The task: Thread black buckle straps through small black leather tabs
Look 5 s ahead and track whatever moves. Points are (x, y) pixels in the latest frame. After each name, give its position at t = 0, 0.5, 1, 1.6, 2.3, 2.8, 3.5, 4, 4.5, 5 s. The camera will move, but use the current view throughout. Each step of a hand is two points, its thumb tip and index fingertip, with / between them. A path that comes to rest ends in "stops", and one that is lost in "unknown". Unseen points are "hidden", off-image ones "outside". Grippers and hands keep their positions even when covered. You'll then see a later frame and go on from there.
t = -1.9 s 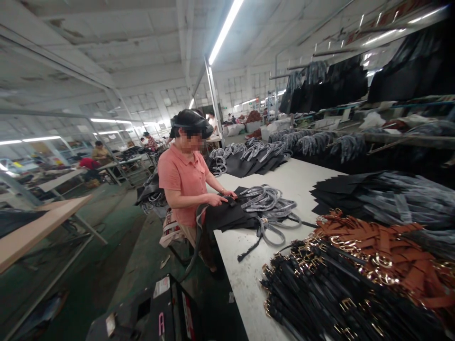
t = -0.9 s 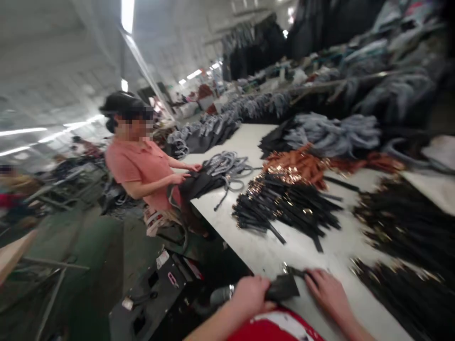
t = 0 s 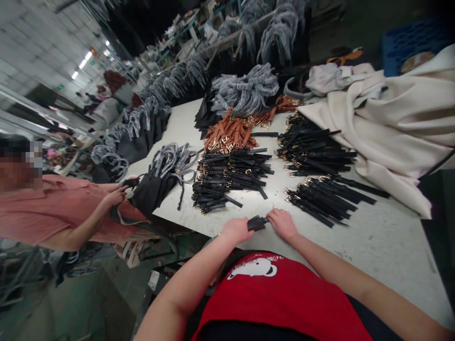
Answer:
black flat nozzle on a hose: (255, 224) (240, 230) (253, 228) (253, 227) (252, 223) (244, 221) (248, 232) (242, 226) (248, 220) (231, 231)
black strap with gold buckle: (267, 220) (258, 221) (265, 227) (265, 226) (266, 226) (263, 225) (270, 227) (264, 222) (261, 235) (308, 215)
left hand: (252, 233)/(245, 227) (237, 241)/(230, 236) (249, 240)/(243, 233) (253, 237)/(247, 229) (253, 231)/(247, 225) (241, 231)/(235, 225) (243, 247)/(239, 235) (241, 237)/(238, 230) (242, 238)/(239, 228) (226, 246)/(225, 235)
right hand: (269, 218)/(268, 218) (264, 222)/(264, 219) (268, 228)/(266, 226) (269, 226)/(267, 225) (272, 224)/(270, 223) (270, 226)/(270, 223) (271, 233)/(269, 228) (265, 227)/(258, 219) (269, 240)/(259, 232) (317, 223)/(313, 210)

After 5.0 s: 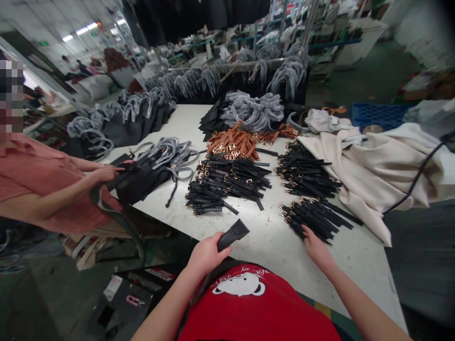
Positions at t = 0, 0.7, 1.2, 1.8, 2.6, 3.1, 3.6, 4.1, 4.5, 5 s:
black flat nozzle on a hose: (234, 234) (206, 229) (222, 233) (239, 243) (246, 233) (251, 235) (251, 239) (243, 239) (251, 238) (253, 240)
black strap with gold buckle: hidden (246, 182) (257, 234) (256, 234) (259, 230) (262, 235) (262, 235) (261, 233) (264, 234) (264, 237)
left hand: (229, 248)/(226, 237) (201, 243)/(198, 236) (219, 249)/(214, 239) (238, 257)/(231, 247) (243, 245)/(237, 237) (247, 246)/(240, 238) (253, 248)/(246, 239) (242, 250)/(235, 242) (249, 249)/(243, 240) (249, 254)/(243, 244)
right hand: (308, 238)/(304, 226) (242, 192)/(242, 188) (270, 240)/(267, 234) (255, 238)/(254, 232) (257, 238)/(252, 232) (263, 240)/(259, 233) (267, 239)/(262, 233) stops

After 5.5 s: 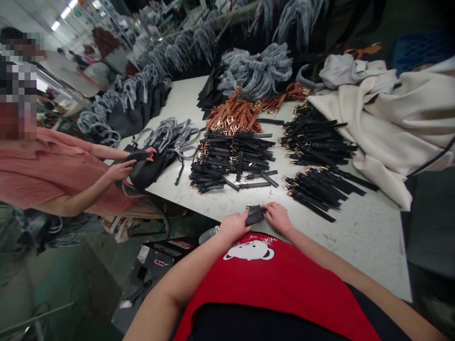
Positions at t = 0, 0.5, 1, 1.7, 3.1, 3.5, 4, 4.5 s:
black flat nozzle on a hose: (254, 215) (235, 211) (240, 219) (255, 215) (228, 207) (226, 210) (239, 208) (244, 206)
black strap with gold buckle: (264, 209) (262, 206) (265, 217) (266, 214) (309, 208) stops
black strap with gold buckle: (254, 186) (254, 186) (254, 186) (254, 186) (254, 186) (252, 201) (254, 207) (255, 208)
left hand: (250, 228)/(245, 216) (235, 222)/(229, 214) (238, 231)/(232, 224) (253, 223)/(246, 216) (227, 218)/(220, 211) (225, 218)/(219, 215) (238, 216)/(230, 211) (246, 215)/(238, 209)
right hand: (268, 211)/(263, 207) (268, 209)/(267, 204) (273, 217)/(272, 213) (273, 216)/(272, 216) (276, 195)/(274, 190) (256, 202)/(255, 199) (259, 209)/(257, 206) (260, 209)/(258, 207)

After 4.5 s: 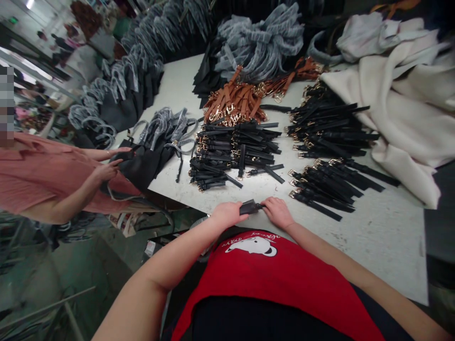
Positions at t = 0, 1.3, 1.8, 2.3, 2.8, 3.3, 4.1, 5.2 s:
black flat nozzle on a hose: (247, 207) (246, 212) (255, 207) (240, 223) (254, 221) (259, 222) (249, 226) (241, 219)
black strap with gold buckle: (259, 206) (259, 209) (265, 205) (262, 217) (265, 216) (267, 217) (263, 217) (264, 214)
left hand: (251, 217)/(242, 210) (250, 221)/(241, 214) (253, 215)/(244, 209) (240, 234)/(232, 227) (258, 232)/(249, 223) (258, 233)/(249, 224) (250, 241)/(241, 230) (243, 233)/(234, 225)
right hand: (265, 208)/(263, 205) (265, 209)/(261, 207) (265, 207)/(261, 202) (267, 219)/(266, 213) (271, 217)/(268, 215) stops

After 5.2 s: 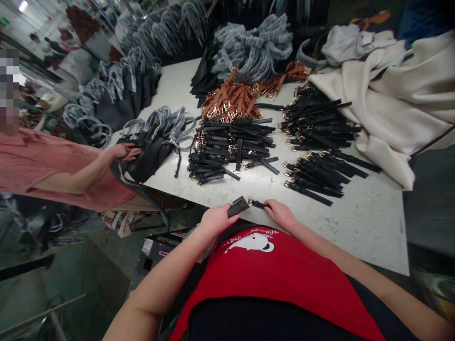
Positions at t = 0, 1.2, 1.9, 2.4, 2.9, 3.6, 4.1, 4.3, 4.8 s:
black flat nozzle on a hose: (238, 207) (234, 216) (234, 219) (246, 207) (250, 208) (251, 206) (253, 213) (260, 213) (260, 207)
left hand: (241, 218)/(232, 213) (232, 228)/(228, 216) (233, 232)/(229, 220) (249, 217)/(241, 211) (252, 217)/(243, 211) (253, 216)/(243, 211) (254, 225)/(244, 218) (264, 224)/(253, 217) (263, 217)/(251, 211)

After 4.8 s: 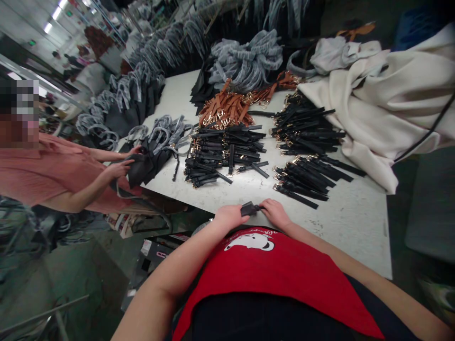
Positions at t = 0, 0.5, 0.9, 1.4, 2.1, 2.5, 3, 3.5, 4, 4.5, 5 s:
black flat nozzle on a hose: (247, 208) (229, 213) (219, 205) (220, 202) (232, 204) (235, 204) (230, 203) (231, 201) (246, 202) (230, 203) (243, 208)
black strap with gold buckle: (258, 207) (294, 194) (302, 195) stops
black strap with gold buckle: (252, 167) (252, 167) (248, 168) (246, 201) (250, 202) (251, 202) (248, 202) (251, 204) (256, 202) (247, 202) (257, 207)
left hand: (248, 218)/(239, 212) (227, 224)/(221, 215) (214, 216)/(212, 211) (217, 211)/(215, 207) (230, 213)/(224, 209) (236, 213)/(230, 207) (228, 211)/(223, 208) (230, 208)/(224, 204) (241, 209)/(237, 204) (231, 211)/(224, 206) (242, 218)/(234, 213)
right hand: (262, 210)/(260, 207) (299, 197)/(300, 191) (247, 172)/(243, 167) (244, 201)/(245, 198) (251, 200)/(250, 199) (251, 200)/(250, 199) (247, 206)/(245, 199) (254, 206)/(251, 201) (254, 204)/(252, 201) (255, 204)/(254, 202) (259, 209)/(258, 207)

